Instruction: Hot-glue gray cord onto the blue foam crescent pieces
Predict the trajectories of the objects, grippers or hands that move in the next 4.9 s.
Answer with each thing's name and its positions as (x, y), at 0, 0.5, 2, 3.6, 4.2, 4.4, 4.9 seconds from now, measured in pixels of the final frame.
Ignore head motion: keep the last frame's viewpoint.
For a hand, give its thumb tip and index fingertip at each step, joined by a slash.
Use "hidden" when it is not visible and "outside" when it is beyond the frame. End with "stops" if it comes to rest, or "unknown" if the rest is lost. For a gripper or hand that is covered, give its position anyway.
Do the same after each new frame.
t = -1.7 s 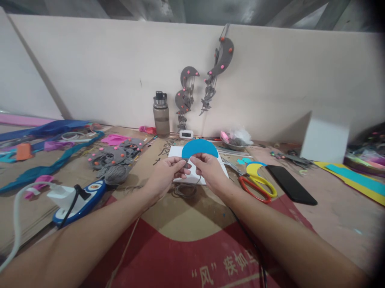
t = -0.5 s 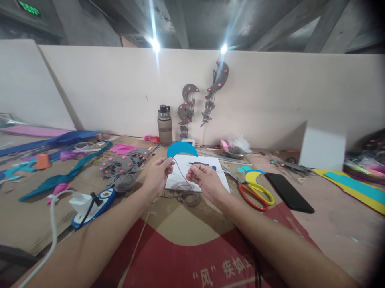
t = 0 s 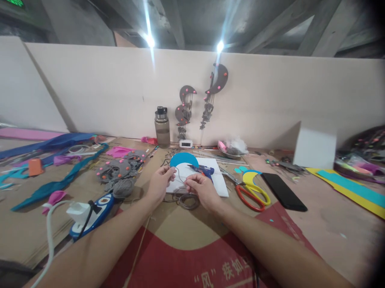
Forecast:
blue hot glue gun: (204, 170) (204, 170) (204, 170) hidden (191, 171) stops
gray cord: (186, 194) (183, 186) (186, 194) stops
right hand: (186, 181)/(187, 181) (184, 189)/(188, 195) (198, 176)/(195, 173) unknown

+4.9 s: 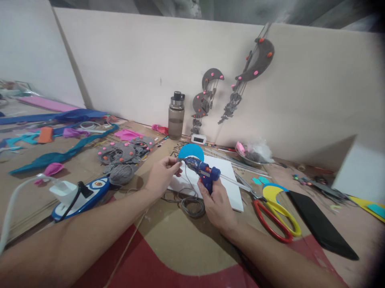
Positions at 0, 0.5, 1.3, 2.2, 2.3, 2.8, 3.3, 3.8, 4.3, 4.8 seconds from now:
blue foam crescent: (192, 150) (192, 150) (197, 149) (214, 161) (214, 162) (219, 166) (218, 176) (197, 171) (191, 152) (186, 151)
blue hot glue gun: (204, 170) (205, 170) (205, 172) (215, 175) stops
gray cord: (192, 199) (192, 199) (192, 200) (192, 205) (192, 206) (192, 206) (191, 208) (191, 207) stops
left hand: (183, 162)/(181, 164) (181, 161)/(179, 163) (185, 161)/(183, 164) (198, 174)/(198, 179) (199, 174)/(199, 179) (199, 176)/(199, 182) (198, 182)/(197, 189) (204, 181)/(199, 181) (196, 174)/(196, 178) (193, 172)/(193, 175)
right hand: (201, 182)/(201, 172) (201, 184)/(200, 173) (208, 172)/(209, 169) (209, 172)/(207, 174) (209, 173)/(206, 175) (204, 176)/(204, 180) (202, 182)/(200, 172) (202, 177)/(200, 173) (203, 176)/(204, 178) (198, 182)/(198, 185)

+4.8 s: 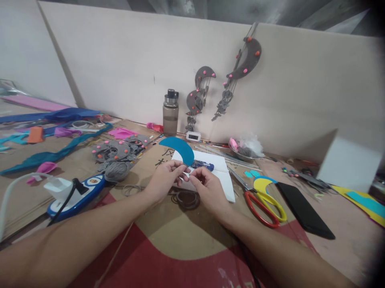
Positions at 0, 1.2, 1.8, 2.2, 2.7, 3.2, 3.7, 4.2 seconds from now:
blue foam crescent: (180, 146) (192, 152) (196, 161) (206, 159) (210, 160) (206, 155) (207, 158) (213, 162)
left hand: (187, 166)/(187, 170) (191, 171)/(190, 179) (190, 181)/(189, 186) (193, 175)/(197, 176) (197, 176)/(197, 176) (190, 168)/(191, 173) (192, 171)/(192, 176) (191, 171)/(192, 179)
right hand: (192, 175)/(192, 179) (195, 171)/(195, 167) (195, 177)/(189, 169) (197, 169)/(199, 172) (197, 168)/(199, 174) (195, 172)/(195, 174) (200, 169)/(199, 172) (199, 170)/(198, 171)

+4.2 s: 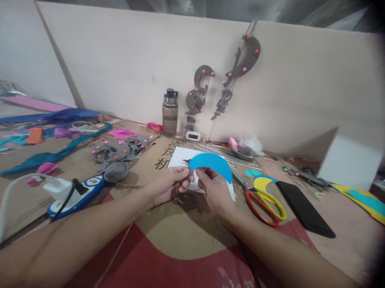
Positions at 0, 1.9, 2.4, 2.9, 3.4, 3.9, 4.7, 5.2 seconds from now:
blue foam crescent: (212, 162) (183, 147) (181, 145) (185, 147) (189, 152) (203, 159) (204, 160) (209, 160)
left hand: (190, 171)/(191, 178) (189, 167)/(188, 171) (186, 165)/(187, 168) (188, 168)/(188, 171) (190, 171)/(189, 177) (194, 174)/(192, 172) (191, 171)/(188, 172) (191, 171)/(189, 173)

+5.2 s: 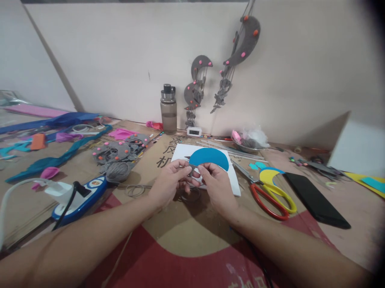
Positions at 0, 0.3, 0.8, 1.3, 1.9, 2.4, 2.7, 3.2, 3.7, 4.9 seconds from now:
blue foam crescent: (211, 155) (211, 156) (208, 158) (179, 151) (185, 145) (174, 142) (176, 143) (174, 143) (173, 142) (172, 142)
gray cord: (191, 193) (191, 193) (190, 193) (191, 195) (191, 192) (179, 188) (178, 187) (178, 186) (179, 186) (188, 178)
left hand: (193, 167)/(190, 169) (193, 167)/(193, 170) (194, 167)/(192, 171) (194, 168)/(192, 171) (193, 166)/(193, 169) (184, 159)/(183, 164) (184, 160)/(184, 164) (184, 160)/(183, 163) stops
right hand: (199, 166)/(197, 171) (200, 167)/(198, 171) (199, 168)/(197, 174) (197, 169)/(194, 169) (198, 169)/(196, 171) (184, 198)/(178, 200) (178, 205)/(176, 203) (183, 196)/(181, 201) (182, 198)/(184, 205) (182, 195)/(187, 199)

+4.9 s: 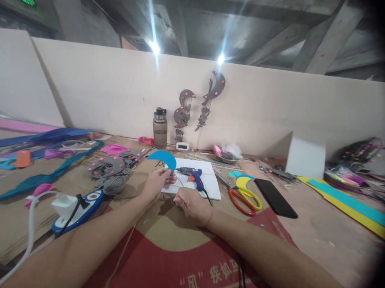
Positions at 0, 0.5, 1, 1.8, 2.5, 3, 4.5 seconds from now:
blue foam crescent: (164, 157) (164, 157) (165, 157) (164, 155) (158, 147) (164, 154) (167, 154)
gray cord: (178, 187) (172, 196) (181, 190) (181, 191) (175, 195) (178, 198) (178, 197)
left hand: (173, 170)/(172, 173) (174, 171)/(173, 174) (174, 171)/(172, 174) (174, 168)/(172, 172) (168, 160)/(168, 163) (172, 166)/(173, 170) (175, 167)/(174, 170)
right hand: (174, 200)/(178, 205) (172, 205)/(170, 207) (174, 212)/(184, 216) (175, 213)/(176, 217) (183, 194)/(185, 203) (193, 180)/(201, 180) (192, 182)/(190, 179)

